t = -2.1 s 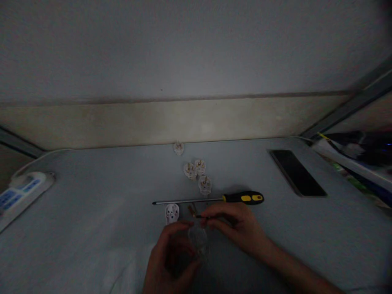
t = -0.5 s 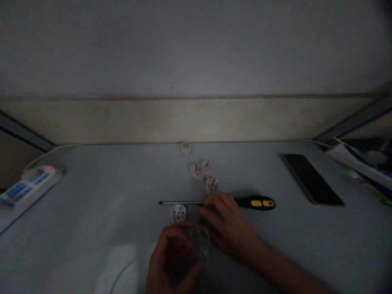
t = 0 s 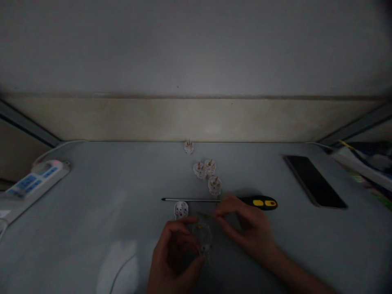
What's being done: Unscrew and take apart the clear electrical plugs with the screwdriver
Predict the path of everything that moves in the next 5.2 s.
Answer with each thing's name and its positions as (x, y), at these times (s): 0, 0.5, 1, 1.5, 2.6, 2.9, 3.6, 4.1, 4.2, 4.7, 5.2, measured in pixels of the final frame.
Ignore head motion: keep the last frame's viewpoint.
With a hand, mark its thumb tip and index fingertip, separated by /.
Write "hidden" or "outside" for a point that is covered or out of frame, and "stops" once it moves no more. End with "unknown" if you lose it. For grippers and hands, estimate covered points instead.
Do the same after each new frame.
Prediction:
clear plug shell: (203, 238) (204, 241) (203, 240) (203, 235) (205, 237) (215, 241) (219, 238) (217, 233) (217, 235) (211, 232) (210, 232)
white plug insert: (181, 211) (181, 211) (181, 211) (181, 211) (181, 211) (181, 211) (187, 222) (190, 231) (192, 232) (199, 229) (201, 228)
brass plug pin: (212, 216) (206, 239) (205, 237) hidden hidden hidden hidden hidden hidden hidden hidden
brass plug pin: (202, 215) (202, 215) (202, 215) (203, 214) (210, 229) hidden hidden hidden hidden hidden hidden
left hand: (203, 254)/(190, 238) (202, 259)/(194, 242) (199, 254)/(196, 244) (200, 253)/(193, 240) (201, 255)/(193, 241) (207, 251)/(205, 246) (174, 232)/(193, 210) (186, 239)/(193, 227) (188, 243)/(197, 229) (208, 248)/(204, 223) (210, 246)/(204, 218)
right hand: (217, 216)/(216, 217) (213, 241)/(211, 243) (214, 241)/(211, 242) (209, 219)/(205, 213) (220, 223)/(211, 215) (220, 234)/(202, 227) (224, 238)/(212, 222) (228, 228)/(213, 216) (228, 236)/(211, 213) (212, 242)/(205, 220) (210, 238)/(202, 224)

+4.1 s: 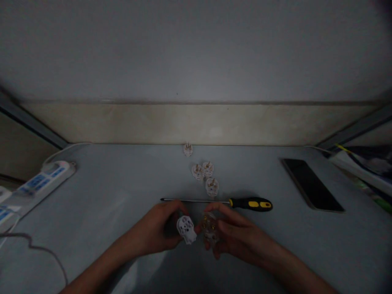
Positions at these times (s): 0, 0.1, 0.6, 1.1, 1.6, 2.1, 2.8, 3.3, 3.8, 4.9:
clear plug shell: (210, 229) (210, 231) (205, 229) (204, 229) (205, 232) (206, 231) (204, 230) (201, 227) (198, 229) (196, 224)
white plug insert: (186, 229) (189, 229) (195, 226) (197, 225) (197, 227) (198, 228) (197, 228) (195, 227) (194, 224) hidden
left hand: (182, 236)/(189, 224) (184, 239)/(192, 225) (202, 243)/(199, 220) (204, 241)/(200, 216) (204, 246)/(201, 219) (206, 248)/(202, 219) (205, 246)/(201, 219) (202, 243)/(199, 215) (198, 223)/(199, 210) (190, 212)/(199, 205)
right hand: (219, 223)/(207, 213) (219, 230)/(205, 211) (205, 237)/(201, 219) (204, 234)/(198, 222) (203, 232)/(200, 225) (205, 234)/(203, 223) (206, 239)/(202, 220) (201, 241)/(199, 219) (207, 240)/(200, 215) (260, 209)/(254, 197)

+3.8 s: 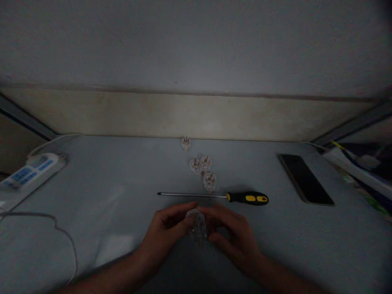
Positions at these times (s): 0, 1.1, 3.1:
small screw: (210, 201) (210, 201) (195, 203)
left hand: (196, 218)/(197, 205) (188, 207)/(197, 200) (192, 211)/(191, 213)
right hand: (206, 236)/(198, 211) (258, 204)/(252, 191) unknown

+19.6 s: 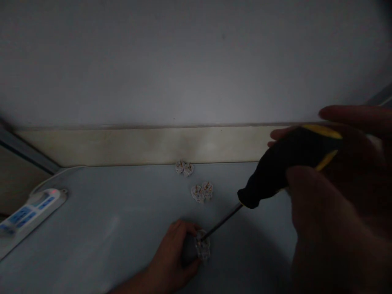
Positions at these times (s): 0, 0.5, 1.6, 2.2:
left hand: (190, 259)/(199, 238) (194, 258)/(196, 259) (194, 257)/(196, 261) (194, 256)/(193, 260)
right hand: (279, 172)/(325, 119) (296, 168)/(323, 118) (263, 173)/(310, 118) (284, 158)/(300, 118)

